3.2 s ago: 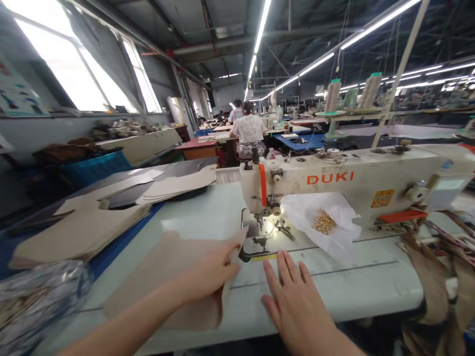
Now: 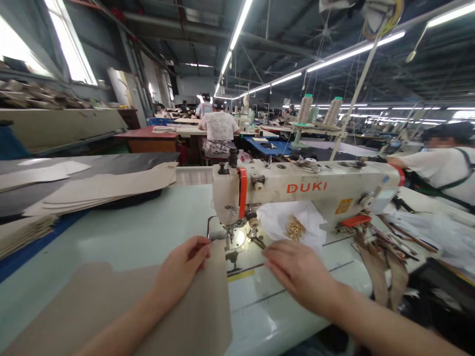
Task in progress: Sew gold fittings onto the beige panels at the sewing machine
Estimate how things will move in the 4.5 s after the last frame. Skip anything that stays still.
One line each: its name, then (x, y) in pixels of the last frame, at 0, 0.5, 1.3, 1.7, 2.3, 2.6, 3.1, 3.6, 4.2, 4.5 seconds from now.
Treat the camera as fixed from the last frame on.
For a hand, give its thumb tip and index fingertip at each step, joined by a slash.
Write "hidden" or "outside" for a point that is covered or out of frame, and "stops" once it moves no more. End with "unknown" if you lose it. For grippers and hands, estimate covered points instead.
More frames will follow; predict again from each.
beige fabric panel: (141, 311) (147, 292) (149, 289) (147, 289) (127, 316) stops
small beige fabric strip: (204, 244) (208, 240) (210, 241) (210, 241) (219, 254) (220, 253) (218, 257) (210, 255) (214, 263) (213, 264)
small gold ring fitting: hidden hidden hidden (281, 219) (227, 249) (225, 252) (224, 253) (215, 253) (217, 261) (217, 263)
left hand: (212, 243)/(213, 248) (212, 242)/(211, 245) (214, 243)/(214, 248) (214, 245)/(215, 248) (218, 256)/(221, 256) (222, 255)/(221, 257) (222, 257)/(214, 257) (219, 254)/(217, 254) (211, 270)/(211, 266) (212, 266)/(211, 265)
right hand: (266, 262)/(259, 257) (281, 230)/(283, 225) (288, 223)/(286, 228) (285, 220)/(279, 223) (229, 252)/(225, 251) (230, 254)/(225, 249) (226, 253)/(224, 255) (215, 257)/(219, 256) (213, 276)/(218, 262) (220, 266)/(220, 269)

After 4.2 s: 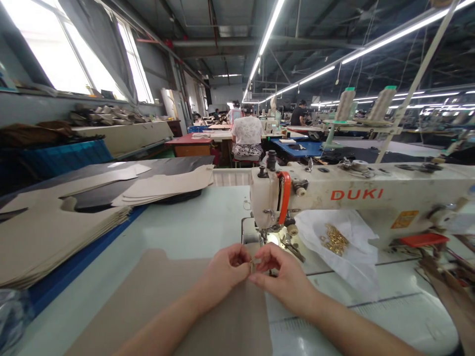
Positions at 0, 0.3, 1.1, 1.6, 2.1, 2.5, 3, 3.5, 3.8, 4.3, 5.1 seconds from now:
small beige fabric strip: (251, 264) (251, 265) (256, 259) (256, 261) (257, 261) (258, 261) (258, 259) (256, 258) (257, 255) (260, 258) (261, 265)
small gold ring fitting: (255, 263) (254, 264) (259, 258) (259, 260) (261, 259) (261, 259) (263, 257) (259, 257) (260, 255) (263, 258) hidden
left hand: (248, 270)/(248, 267) (249, 267)/(248, 265) (257, 262)/(253, 252) (259, 261)/(257, 261) (259, 262)/(257, 263) (258, 264)/(257, 269) (248, 269)/(253, 248) (252, 272)/(258, 263) (255, 262)/(258, 271) stops
right hand: (251, 277)/(255, 264) (258, 268)/(258, 272) (262, 261)/(263, 266) (258, 261)/(262, 260) (261, 261)/(259, 267) (265, 262)/(260, 269) (268, 262)/(265, 266) (261, 263)/(261, 268) (259, 262)/(262, 268) (267, 260)/(264, 265) (270, 283)/(274, 285)

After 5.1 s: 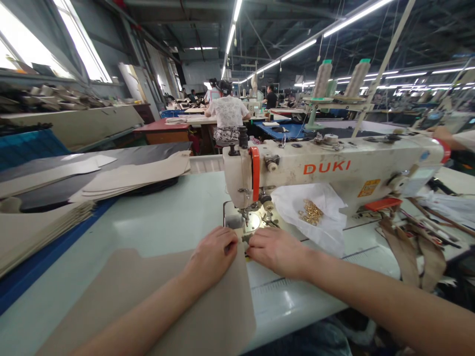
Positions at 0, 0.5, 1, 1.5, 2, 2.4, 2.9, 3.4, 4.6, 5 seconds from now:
beige fabric panel: (156, 300) (156, 300) (156, 300) (156, 300) (156, 300) (156, 300) (156, 300) (156, 300) (181, 260) (182, 257)
left hand: (233, 241)/(238, 248) (234, 242)/(238, 248) (236, 240)/(238, 249) (238, 239)/(239, 248) (238, 240)/(238, 249) (238, 241)/(239, 250) (238, 239)/(239, 248) (239, 240)/(240, 248) (244, 226)/(250, 226) (244, 225)/(250, 224)
right hand: (250, 258)/(255, 259) (243, 270)/(250, 268) (241, 269)/(244, 272) (242, 271)/(244, 272) (242, 265)/(241, 265) (243, 264)/(241, 264) (243, 264)/(242, 264) (243, 261)/(240, 261) (248, 239)/(249, 240) (249, 237)/(249, 237)

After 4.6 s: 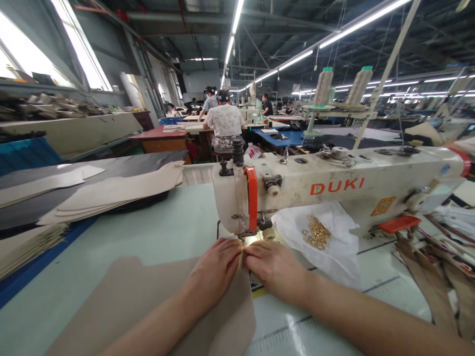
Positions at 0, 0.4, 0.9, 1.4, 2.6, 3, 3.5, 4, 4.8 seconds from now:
beige fabric panel: (162, 306) (164, 301) (165, 298) (157, 318) (161, 309) (155, 313) outside outside (81, 204)
left hand: (241, 254)/(249, 253) (241, 252)/(248, 250) (242, 250)/(247, 250) (239, 259)/(246, 253) (241, 256)/(245, 249) (236, 260)/(243, 253) (199, 349)/(200, 287) outside unknown
right hand: (246, 270)/(247, 270) (247, 266)/(247, 266) (247, 266)/(246, 263) (247, 282)/(247, 281) (248, 276)/(249, 277) (244, 280)/(244, 281) (249, 286)/(248, 293) (247, 288)/(242, 298) (250, 287)/(246, 300)

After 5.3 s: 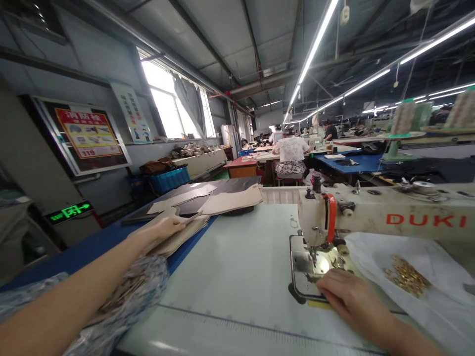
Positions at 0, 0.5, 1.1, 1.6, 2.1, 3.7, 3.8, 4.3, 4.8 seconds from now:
beige fabric panel: (174, 227) (222, 294) (263, 322) (260, 317) (260, 317) (259, 267) (259, 267) (246, 281) (246, 281)
small gold ring fitting: hidden hidden hidden hidden hidden hidden hidden (319, 282) (305, 262)
left hand: (190, 222)/(181, 230) (269, 302)/(271, 291) (264, 313)/(267, 292) (62, 317)/(68, 317) (91, 287)/(80, 304) (295, 257)/(295, 259) (295, 257)/(295, 259) (300, 267)/(295, 268) (298, 270)/(295, 271)
right hand: (322, 287)/(321, 297) (323, 293)/(319, 299) (289, 313)/(282, 289) (293, 318)/(284, 291) (292, 317)/(283, 291) (388, 265)/(390, 271) (395, 263)/(389, 266) (329, 290)/(320, 285) (306, 266)/(305, 261)

